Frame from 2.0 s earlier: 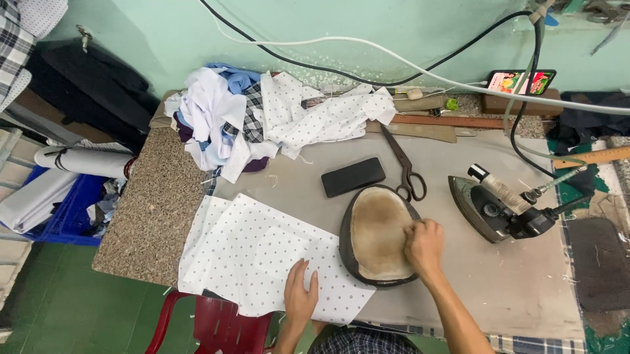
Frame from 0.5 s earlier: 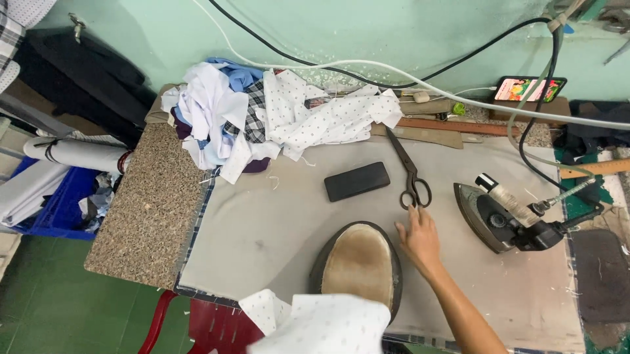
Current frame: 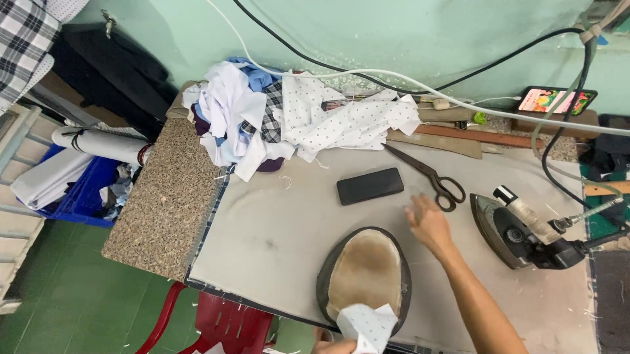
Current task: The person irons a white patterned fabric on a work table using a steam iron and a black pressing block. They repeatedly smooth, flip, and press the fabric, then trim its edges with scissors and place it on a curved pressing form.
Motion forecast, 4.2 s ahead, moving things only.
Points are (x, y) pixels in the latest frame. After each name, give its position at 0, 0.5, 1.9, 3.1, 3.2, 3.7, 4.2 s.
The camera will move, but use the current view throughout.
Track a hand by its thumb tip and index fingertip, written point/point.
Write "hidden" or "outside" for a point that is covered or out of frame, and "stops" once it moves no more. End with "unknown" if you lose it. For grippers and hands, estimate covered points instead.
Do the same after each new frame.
white patterned fabric piece: (367, 327) outside (375, 264) stops
black pressing block: (370, 186) (370, 186) (370, 186) (370, 186) (375, 179) (325, 187) (290, 233)
steam iron: (524, 232) (524, 232) (524, 232) (524, 232) (524, 232) (515, 256) (495, 317)
left hand: (355, 347)/(348, 346) outside (323, 326)/(305, 302) (342, 205)/(336, 196) (354, 195)/(352, 182) (308, 208)/(305, 191) (285, 269)/(278, 250)
right hand: (408, 211)/(412, 198) (378, 244)/(383, 229) (426, 320)/(427, 322) (430, 242)/(443, 226) (469, 226)/(481, 214) (508, 239)/(532, 243) (487, 302)/(511, 304)

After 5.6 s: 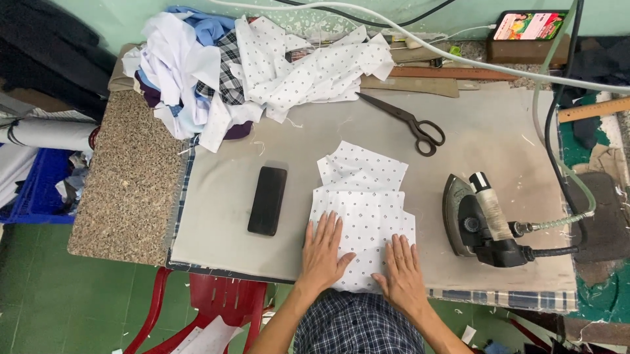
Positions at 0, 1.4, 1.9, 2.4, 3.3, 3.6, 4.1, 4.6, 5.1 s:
black pressing block: (267, 201) (267, 201) (267, 201) (267, 201) (260, 234) (259, 236) (260, 231) stops
steam iron: (482, 221) (454, 236) (357, 257) (361, 253) (360, 262) (358, 263) (365, 258) (374, 253) (391, 252)
left hand: (356, 253)/(341, 219) (347, 289)/(329, 266) (339, 280)/(313, 260) (305, 261)/(280, 245) (271, 253)/(253, 236) (269, 253)/(254, 237) (275, 239)/(255, 218) (276, 231)/(254, 217) (274, 231)/(253, 217)
right hand: (373, 274)/(387, 242) (448, 240)/(446, 204) (336, 265)/(349, 244) (340, 263)/(356, 250) (339, 263)/(353, 247) (340, 263)/(354, 247) (343, 263)/(356, 249) (348, 267)/(363, 244) (368, 270)/(382, 251)

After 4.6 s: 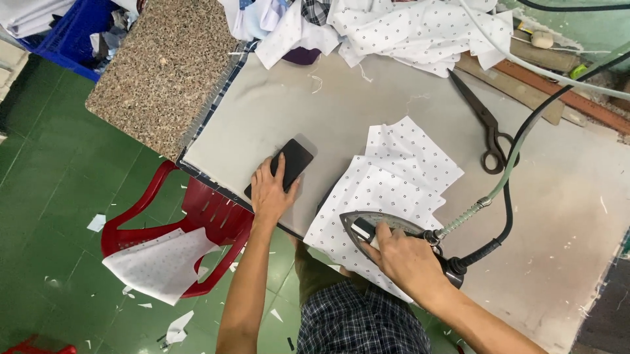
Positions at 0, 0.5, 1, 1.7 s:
black pressing block: (282, 170) (282, 169) (282, 171) (390, 237)
steam iron: (396, 246) (412, 253) (449, 274) (533, 256)
left hand: (298, 178)/(281, 154) (296, 177)/(281, 153) (296, 180)/(283, 155) (391, 261)/(409, 236)
right hand: (361, 247)/(385, 231) (379, 258)/(401, 246) (431, 272)/(444, 269) (532, 291)/(554, 273)

